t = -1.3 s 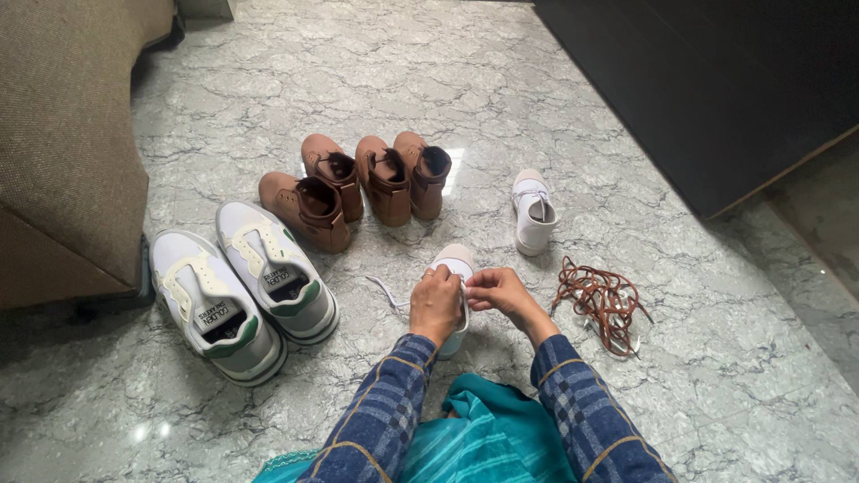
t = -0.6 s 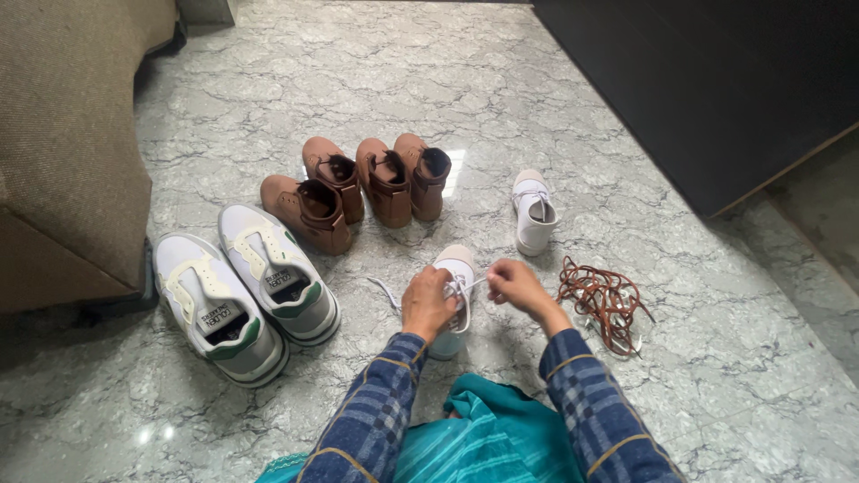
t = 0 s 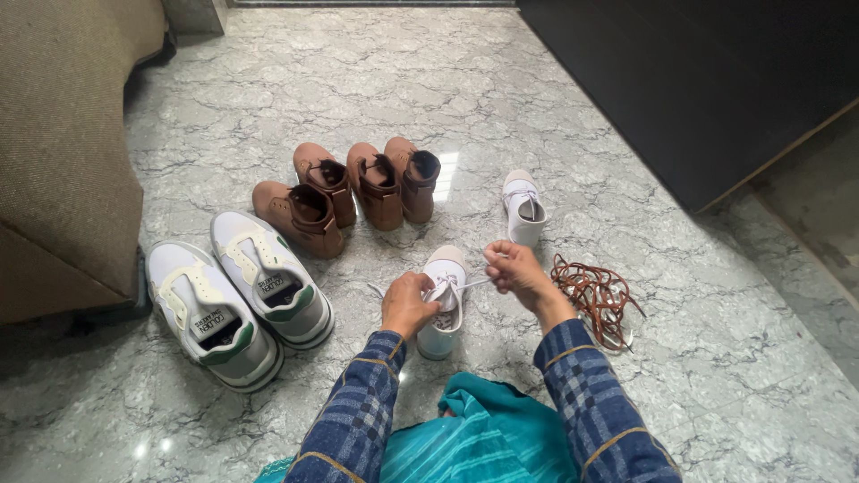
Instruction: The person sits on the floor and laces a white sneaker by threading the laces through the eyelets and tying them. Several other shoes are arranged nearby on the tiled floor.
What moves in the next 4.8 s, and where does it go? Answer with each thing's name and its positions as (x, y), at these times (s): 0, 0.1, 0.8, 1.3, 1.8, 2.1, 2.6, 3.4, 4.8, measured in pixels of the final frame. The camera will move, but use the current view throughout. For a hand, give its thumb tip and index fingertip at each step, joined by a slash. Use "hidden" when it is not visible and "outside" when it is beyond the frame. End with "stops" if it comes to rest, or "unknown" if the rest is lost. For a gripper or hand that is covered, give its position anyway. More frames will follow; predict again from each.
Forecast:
left hand: (438, 306)/(432, 290) (436, 305)/(431, 290) (438, 293)/(428, 295) (419, 284)/(412, 281) (412, 283)/(407, 283) (410, 284)/(404, 283) (433, 289)/(426, 285) (436, 302)/(436, 298) (448, 255)/(450, 266)
right hand: (485, 255)/(487, 258) (500, 259)/(503, 263) (453, 292)/(463, 299) (465, 291)/(472, 295) (471, 293)/(479, 297) (474, 293)/(483, 298) (466, 291)/(473, 298) (457, 301)/(462, 297) (451, 276)/(457, 272)

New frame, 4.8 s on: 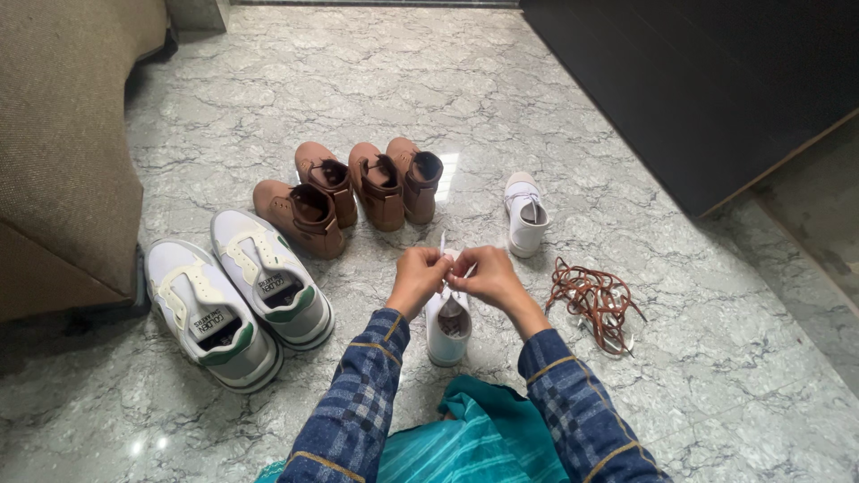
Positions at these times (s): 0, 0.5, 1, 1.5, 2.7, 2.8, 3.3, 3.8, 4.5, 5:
left hand: (449, 256)/(452, 268) (441, 248)/(446, 258) (436, 297)/(432, 292) (445, 292)/(448, 284) (446, 278)/(440, 274) (446, 278)/(439, 275) (443, 277)/(438, 275) (430, 281)/(430, 274) (417, 296)/(409, 291) (421, 288)/(414, 278)
right hand: (452, 278)/(459, 273) (462, 264)/(462, 265) (473, 255)/(467, 253) (454, 266)/(449, 267) (444, 290)/(446, 270) (446, 291)/(447, 268) (453, 281)/(454, 272) (469, 272)/(468, 269) (478, 281)/(478, 278) (470, 280)/(469, 278)

